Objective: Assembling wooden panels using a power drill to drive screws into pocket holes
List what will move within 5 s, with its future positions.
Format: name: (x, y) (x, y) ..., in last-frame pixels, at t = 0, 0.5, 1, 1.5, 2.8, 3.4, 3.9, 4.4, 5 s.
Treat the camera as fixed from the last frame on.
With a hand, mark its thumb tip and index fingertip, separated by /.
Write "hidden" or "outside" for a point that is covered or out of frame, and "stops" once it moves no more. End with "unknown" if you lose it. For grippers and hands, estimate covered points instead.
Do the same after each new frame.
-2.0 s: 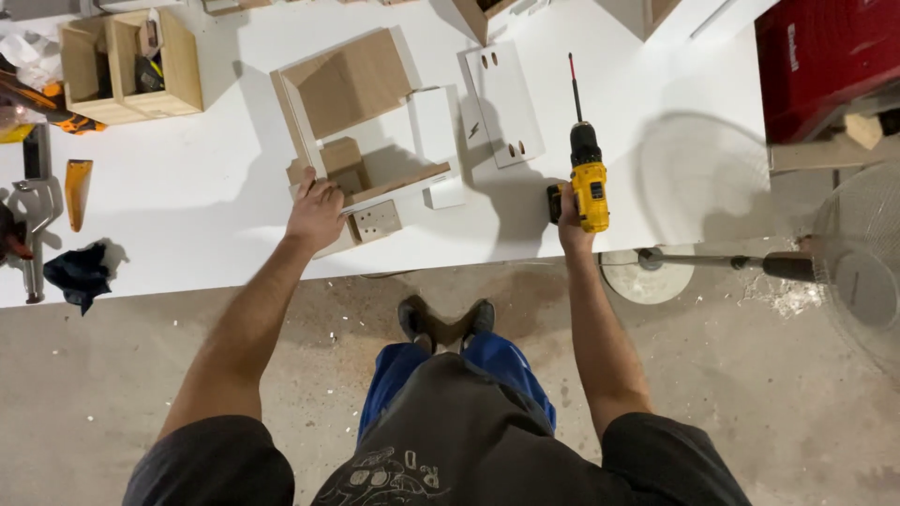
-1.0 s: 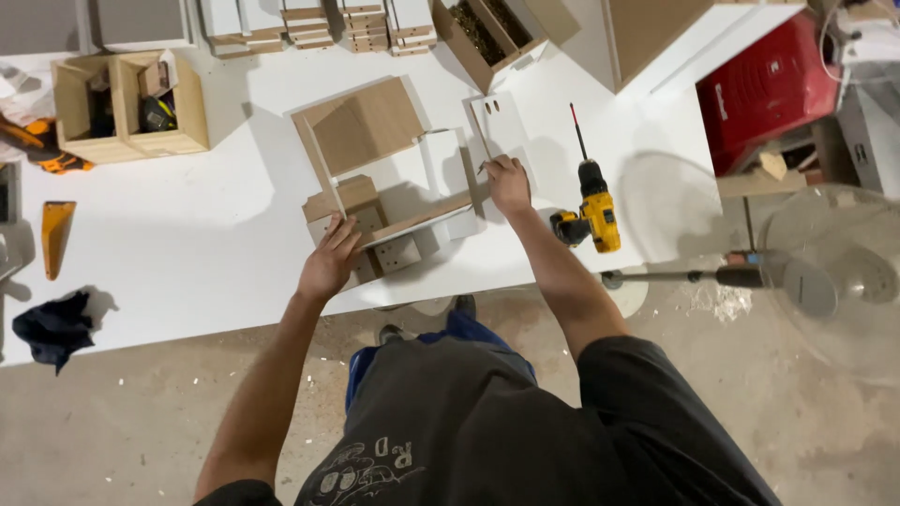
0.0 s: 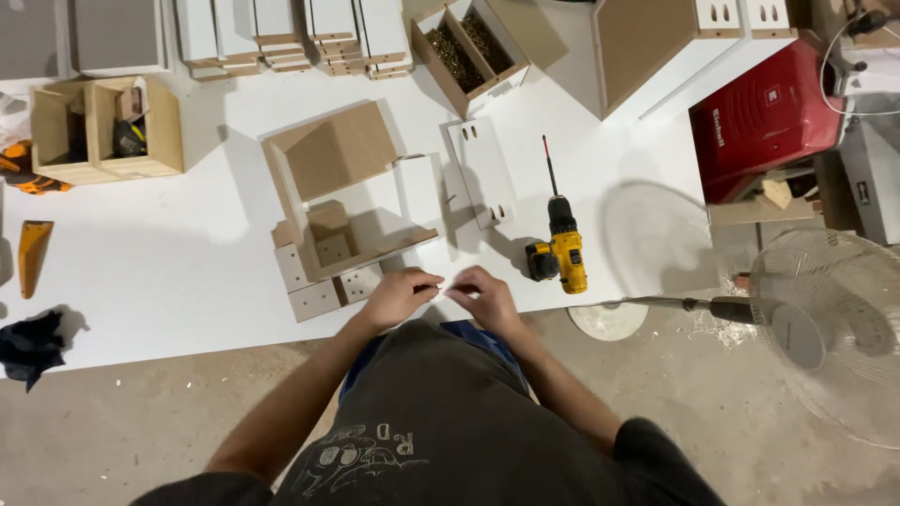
yellow cordless drill: (567, 253) (564, 247) (487, 316) (448, 392) (457, 332) (463, 289) (453, 284) (449, 277) (452, 276)
L-shaped wooden panel assembly: (305, 246) (305, 246) (305, 246) (305, 246) (305, 246) (298, 221) (298, 225) (367, 254) (371, 252)
small screw: (444, 288) (393, 296) (337, 304) (287, 363) (329, 288) (344, 289) (343, 282) stops
left hand: (438, 290)/(442, 280) (409, 279)/(402, 273) (331, 301)/(329, 298) (288, 345)/(282, 334) (431, 346)/(431, 310) (360, 273)/(322, 274) (360, 265)/(322, 273) stops
right hand: (446, 294)/(451, 284) (537, 242)/(543, 243) (455, 328)/(479, 338) (433, 389)/(449, 405) (435, 343)/(445, 338) (448, 308)/(448, 305) (438, 302)/(441, 300) (432, 296)/(435, 295) (436, 294)/(437, 295)

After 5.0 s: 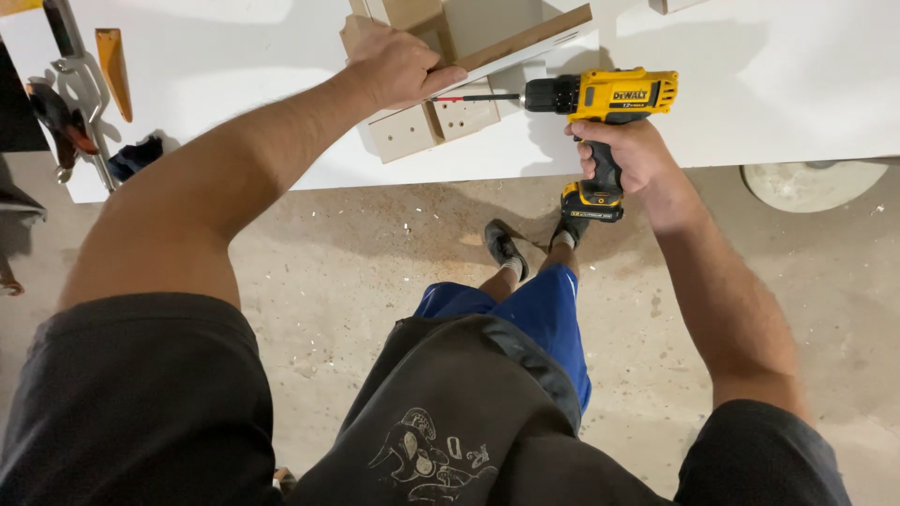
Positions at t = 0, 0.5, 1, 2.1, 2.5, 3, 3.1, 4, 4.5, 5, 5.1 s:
yellow cordless drill: (605, 98) (606, 98) (596, 92) (595, 85) stops
L-shaped wooden panel assembly: (478, 60) (479, 61) (480, 59) (453, 79) stops
left hand: (462, 73)/(407, 88) (464, 76)/(408, 89) (466, 76)/(410, 86) (399, 94)/(387, 89) (390, 90)/(387, 91) (392, 92)/(391, 89) stops

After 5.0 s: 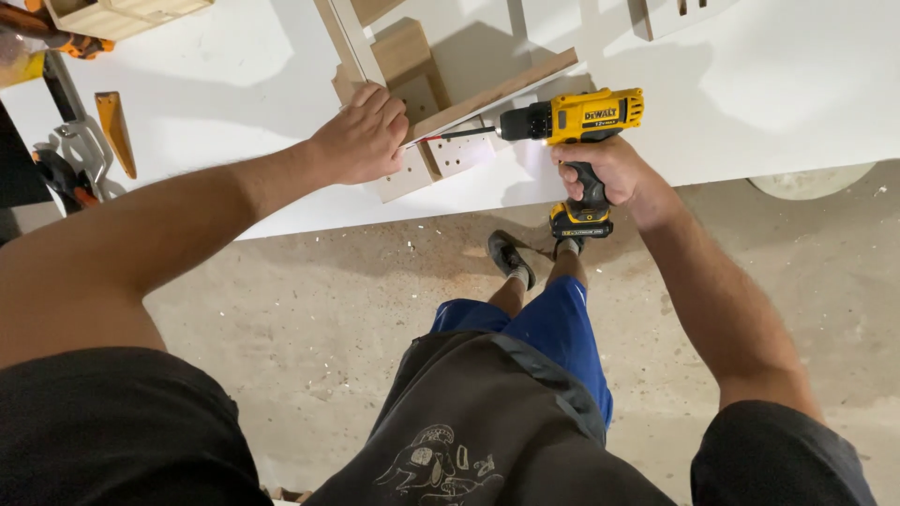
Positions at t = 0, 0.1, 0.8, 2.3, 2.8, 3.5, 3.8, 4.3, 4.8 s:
yellow cordless drill: (579, 119) (579, 120) (587, 205) (887, 23) stops
L-shaped wooden panel assembly: (447, 118) (446, 119) (440, 111) (376, 99) (385, 103) (381, 100) (383, 93) (357, 108) (355, 102)
left hand: (388, 137)/(384, 135) (387, 137)/(385, 136) (404, 148)/(394, 125) (410, 177)/(372, 140) (430, 172)/(391, 114) (436, 175)/(399, 115) (430, 179)/(393, 116) (423, 183)/(377, 117) (403, 131)/(384, 149)
right hand: (554, 154)/(559, 158) (554, 155)/(559, 158) (556, 208)/(560, 224) (744, 151)/(804, 125) (442, 142)/(430, 128) (431, 136)/(427, 127) (440, 135)/(430, 127) (414, 159)/(426, 123) (392, 137)/(445, 124)

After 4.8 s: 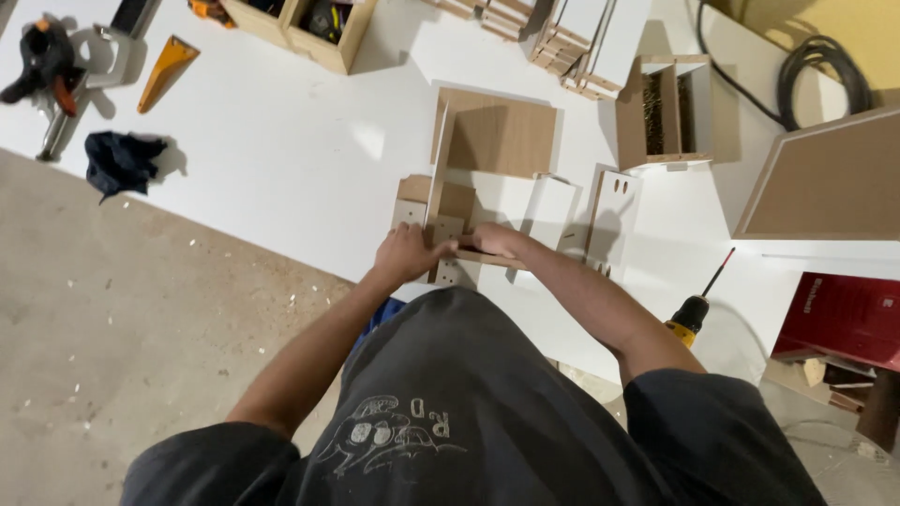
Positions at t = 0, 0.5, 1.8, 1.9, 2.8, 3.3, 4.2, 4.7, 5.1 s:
L-shaped wooden panel assembly: (433, 208) (438, 199) (432, 224) (434, 222) (430, 220) (437, 221) (439, 224) (439, 219) (482, 184)
left hand: (459, 246)/(418, 240) (429, 231)/(422, 236) (442, 195)/(446, 161) (440, 196)/(448, 150) (439, 188)/(448, 142) (420, 177)/(420, 175) (435, 199)/(423, 185) stops
right hand: (445, 243)/(467, 251) (447, 238)/(461, 245) (451, 237)/(468, 246) (450, 241)/(468, 250) (445, 237)/(462, 250) (432, 259)/(442, 258) (437, 260)/(450, 266) (435, 263)/(449, 268) (466, 231)/(495, 238)

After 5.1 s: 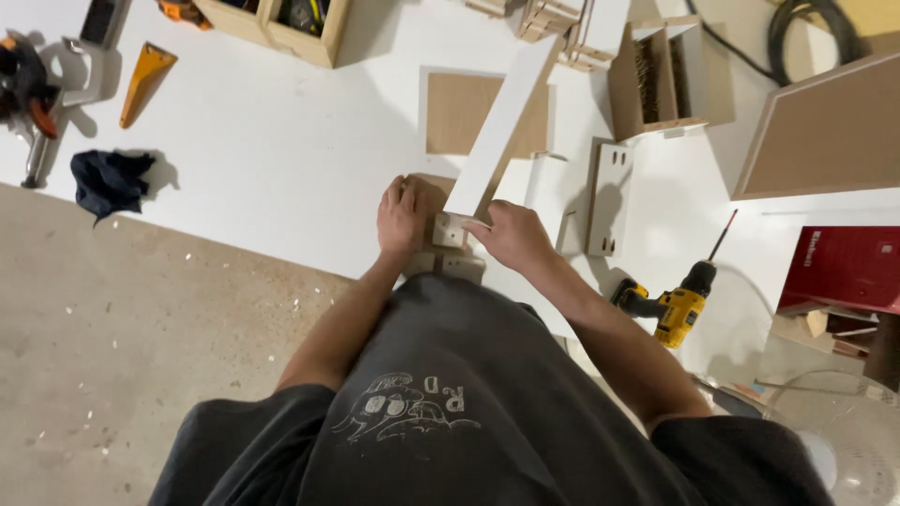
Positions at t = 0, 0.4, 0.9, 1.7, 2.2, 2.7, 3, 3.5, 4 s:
L-shaped wooden panel assembly: (475, 180) (509, 200) (517, 196) (391, 193) (290, 202) (277, 222) (288, 211) (310, 209) (306, 229)
wooden corner jig with blocks: (444, 233) (444, 233) (444, 233) (444, 233) (431, 242) (435, 251) (439, 257) (464, 253) (464, 253)
thin brown rectangular board: (475, 115) (475, 115) (475, 115) (475, 115) (475, 115) (475, 115) (475, 115) (475, 115) (456, 121)
left hand: (422, 197)/(412, 183) (451, 223)/(451, 199) (461, 219)/(464, 222) (380, 224)/(377, 219) (293, 242)/(306, 240) (274, 253)/(288, 258) (284, 243)/(298, 249) (304, 237)/(316, 243) (304, 261)/(318, 263)
right hand: (464, 228)/(493, 232) (476, 235)/(519, 251) (482, 236)/(510, 247) (530, 282)/(536, 262) (476, 285)/(475, 277) (496, 254)/(483, 240) (461, 310)/(464, 259) (496, 240)/(526, 207) (472, 149)/(494, 113)

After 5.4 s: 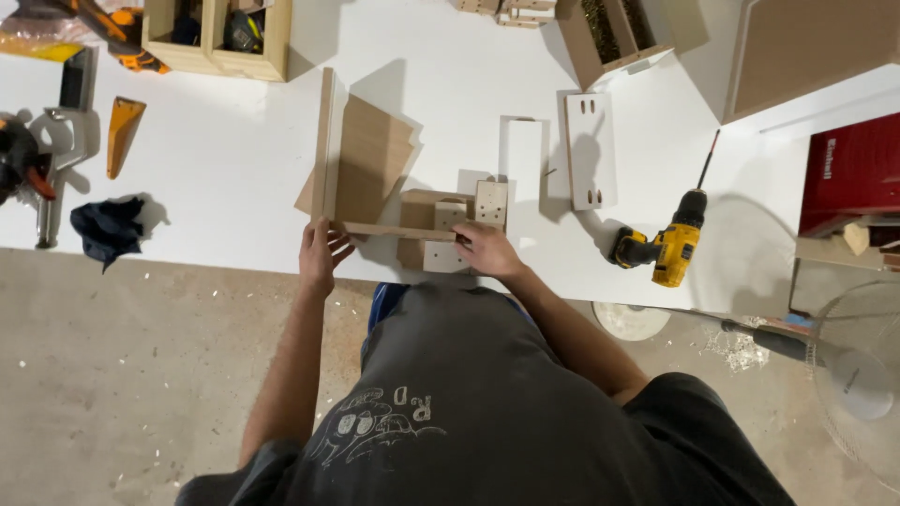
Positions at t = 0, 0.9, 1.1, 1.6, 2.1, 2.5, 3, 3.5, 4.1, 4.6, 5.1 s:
small white panel: (525, 171) (525, 171) (525, 171) (525, 171) (525, 171) (525, 171) (525, 171) (525, 171) (516, 170) (477, 131) (506, 155)
long white grooved panel: outside outside outside outside outside (533, 190) (516, 152) (516, 168) (564, 218) (503, 165) (473, 165)
left hand: (324, 218)/(330, 224) (427, 240)/(426, 231) (425, 251)/(421, 239) (379, 286)/(373, 276) (412, 215)/(406, 194) (455, 228)/(467, 201) (500, 242)/(483, 208) (460, 202)/(455, 197) (504, 140)/(517, 137) (462, 161)/(460, 122) (443, 255)/(431, 240)
right hand: (455, 244)/(450, 227) (549, 144)/(569, 132) (518, 75)/(539, 57) outside (618, 74)/(598, 73) (595, 160)/(575, 152) (494, 166)/(504, 159) (504, 180)/(509, 173) (549, 226)/(554, 216) (491, 172)/(497, 164) (461, 177)/(475, 161)

